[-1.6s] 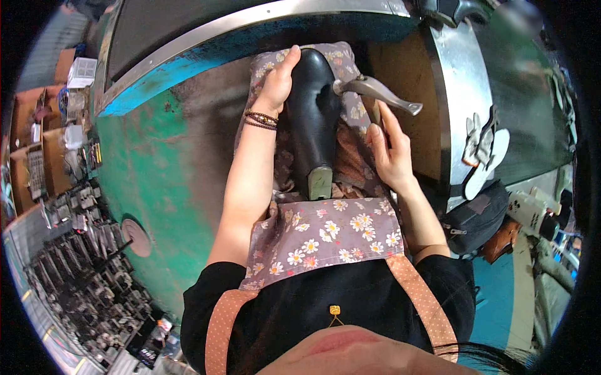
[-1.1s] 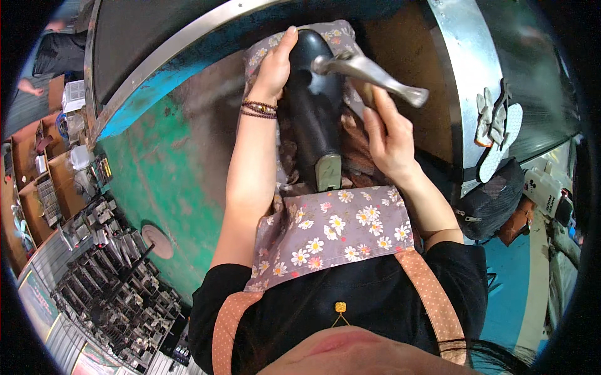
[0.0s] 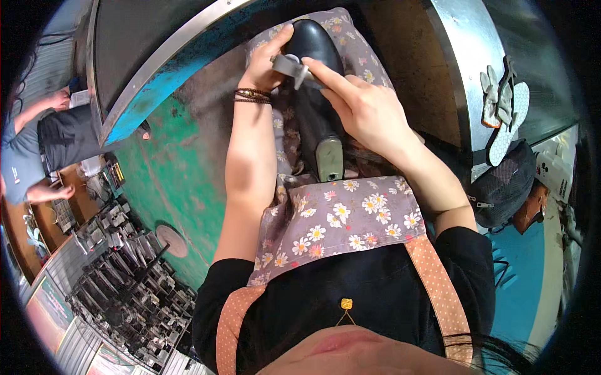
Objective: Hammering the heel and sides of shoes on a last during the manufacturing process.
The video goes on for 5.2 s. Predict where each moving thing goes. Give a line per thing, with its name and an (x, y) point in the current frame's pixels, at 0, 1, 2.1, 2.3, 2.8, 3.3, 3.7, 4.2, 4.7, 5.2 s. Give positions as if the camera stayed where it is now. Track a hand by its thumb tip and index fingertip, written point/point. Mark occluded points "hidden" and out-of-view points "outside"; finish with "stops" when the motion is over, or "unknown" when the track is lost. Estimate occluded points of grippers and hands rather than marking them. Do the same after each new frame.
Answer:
cobbler's hammer with wooden handle: (306, 75) (356, 69) (355, 70) (338, 59) (338, 59) (373, 75) (365, 50) (377, 61) (406, 94) (369, 115)
left hand: (284, 26)/(302, 35) (305, 30)/(313, 35) (306, 43)/(309, 35) (300, 37)/(305, 31) (302, 42)/(306, 36) (312, 45)/(311, 36) (323, 117)/(334, 97) (349, 165)/(354, 154) (355, 167)/(344, 157) (360, 167)/(352, 156)
right hand: (332, 96)/(312, 63) (362, 94)/(361, 68) (369, 93)/(363, 62) (352, 90)/(339, 57) (355, 93)/(339, 62) (381, 97)/(375, 72) (365, 72)/(362, 55) (378, 83)/(371, 64) (406, 125)/(399, 99) (383, 136)/(373, 108)

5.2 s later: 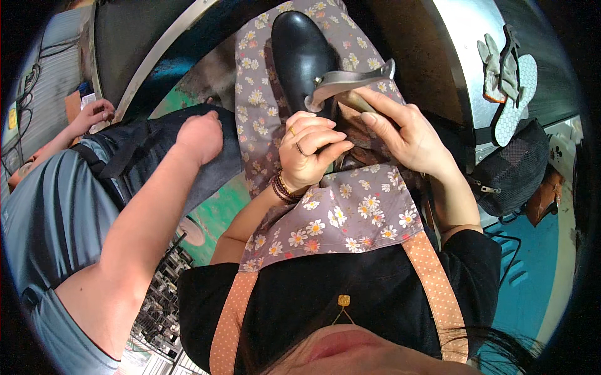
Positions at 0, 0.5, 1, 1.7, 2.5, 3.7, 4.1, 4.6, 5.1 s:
cobbler's hammer with wooden handle: (353, 94) (347, 72) (361, 73) (362, 65) (339, 68) (354, 75) (342, 58) (374, 58) (338, 56)
black leather shoe on a green last: (306, 80) (316, 83) (307, 81) (319, 91) (312, 91) (310, 90) (308, 88) (311, 87) (306, 89)
left hand: (352, 150)/(340, 138) (355, 151)/(348, 144) (339, 142)/(330, 138) (344, 160)/(339, 154) (249, 123)/(271, 128) (297, 25)/(301, 24) (296, 24)/(301, 26) (297, 14)/(304, 19) (298, 17)/(301, 21)
right hand: (369, 115)/(357, 87) (362, 106)/(342, 73) (378, 100)/(366, 72) (377, 93)/(360, 71) (358, 86)/(341, 67) (364, 101)/(353, 74) (356, 82)/(345, 56) (366, 79)/(365, 64) (345, 72)/(335, 42)

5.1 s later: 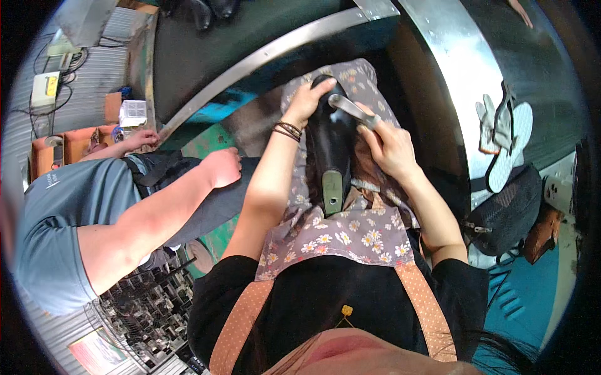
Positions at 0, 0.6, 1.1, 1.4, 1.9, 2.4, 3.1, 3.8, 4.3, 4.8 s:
cobbler's hammer with wooden handle: (359, 116) (358, 119) (362, 120) (369, 129) (368, 130) (358, 123) (354, 116) (355, 124) (385, 196) (357, 147)
black leather shoe on a green last: (332, 141) (238, 96) (185, 65) (173, 52) (169, 37) stops
black leather shoe on a green last: hidden (202, 10) (202, 10) (202, 10) (202, 10) (198, 16) (153, 83) (252, 214) (324, 186) (321, 182)
left hand: (332, 81)/(334, 84) (171, 80)/(182, 76) (197, 81)/(199, 82) (179, 70)/(183, 71) (194, 43)/(173, 45) (218, 45)/(207, 33) (112, 97)/(113, 94) (234, 141)/(224, 123) (269, 106)/(286, 103) (258, 110)/(303, 96)
right hand: (363, 130)/(357, 105) (364, 129)/(367, 124) (367, 129)/(363, 114) (372, 138)/(368, 124) (371, 138)/(367, 126) (363, 135)/(360, 118) (361, 126)/(359, 112) (362, 138)/(360, 125) (337, 155)/(325, 150) (350, 168)/(343, 155)

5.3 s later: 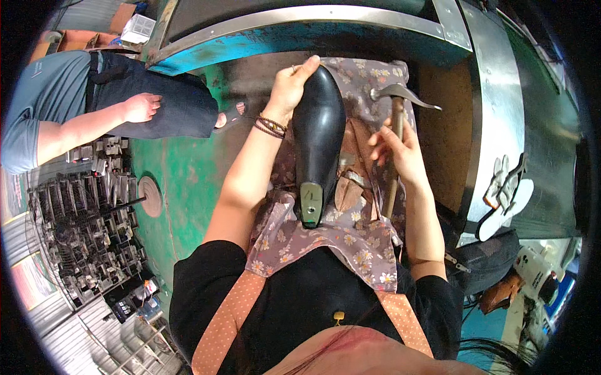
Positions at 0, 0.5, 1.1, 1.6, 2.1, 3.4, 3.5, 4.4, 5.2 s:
cobbler's hammer with wooden handle: (398, 114) (398, 100) (388, 96) (379, 100) (374, 99) (390, 68) (387, 79) (389, 89) (347, 75)
black leather shoe on a green last: (317, 141) (325, 138) (326, 134) (344, 144) (341, 141) (345, 115) (344, 116) (337, 106) (346, 132)
left hand: (314, 61)/(320, 75) (312, 71)/(329, 83) (321, 76)/(331, 81) (355, 86)/(349, 80) (190, 163)/(189, 161) (358, 157)/(339, 162) (360, 152)/(342, 159) (373, 142)/(355, 150) (171, 123)/(175, 118)
right hand: (383, 127)/(383, 123) (387, 110)/(387, 111) (381, 106)/(379, 105) (370, 104)/(369, 102) (363, 104)/(362, 102) (364, 86)/(375, 85) (369, 90)/(374, 90) (384, 104)/(384, 96) (352, 90)/(360, 89)

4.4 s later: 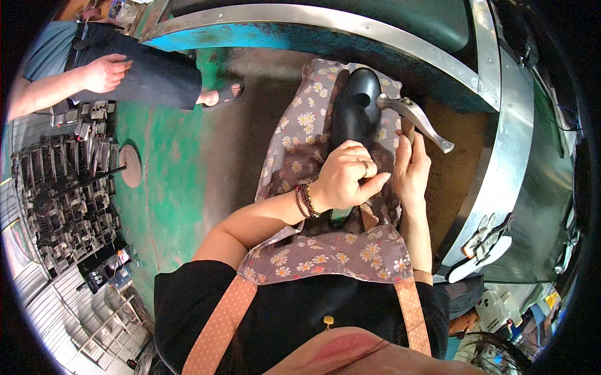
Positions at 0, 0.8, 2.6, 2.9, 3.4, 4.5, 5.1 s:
cobbler's hammer with wooden handle: (408, 124) (372, 101) (371, 113) (352, 103) (355, 115) (345, 120) (351, 120)
black leather shoe on a green last: (355, 129) (353, 146) (277, 88) outside outside stops
left hand: (383, 177)/(365, 181) (165, 107)/(171, 102) (256, 119)/(281, 85) outside (335, 87)/(341, 84) (334, 86)/(337, 83) (262, 93)/(265, 96)
right hand: (400, 138)/(401, 128) (374, 118)/(381, 117) (378, 112)/(386, 112) (348, 113)/(359, 110) (361, 127)/(371, 122) (357, 132)/(365, 129) (356, 130)/(366, 126)

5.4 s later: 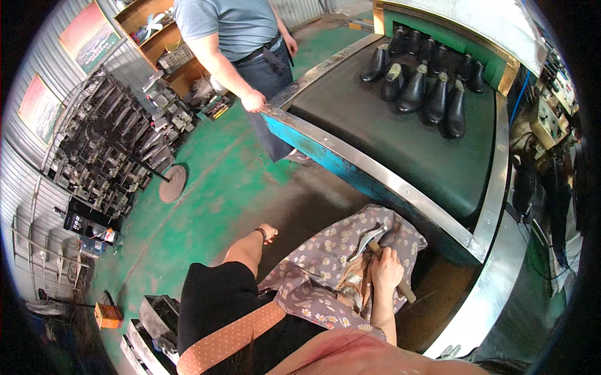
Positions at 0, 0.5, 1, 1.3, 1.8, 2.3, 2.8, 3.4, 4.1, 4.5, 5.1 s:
cobbler's hammer with wooden handle: (375, 247) (359, 243) (363, 251) (357, 254) (357, 255) (357, 253) (356, 251) (360, 250) (364, 246) stops
left hand: (276, 232)/(275, 235) (286, 169)/(290, 170) (363, 147)/(366, 143) (402, 111)/(403, 102) (408, 107)/(405, 97) (408, 110)/(404, 100) (410, 107)/(410, 101) (339, 137)/(340, 133) (185, 300)/(133, 311) (153, 314)/(122, 326) (326, 251)/(322, 242)
right hand: (376, 258)/(384, 256) (366, 253)/(372, 250) (367, 261)/(374, 259) (362, 266)/(369, 263) (363, 266)/(368, 262) (365, 263)/(368, 262) (365, 262)/(368, 262) (367, 258)/(370, 258) (371, 256)/(376, 255) stops

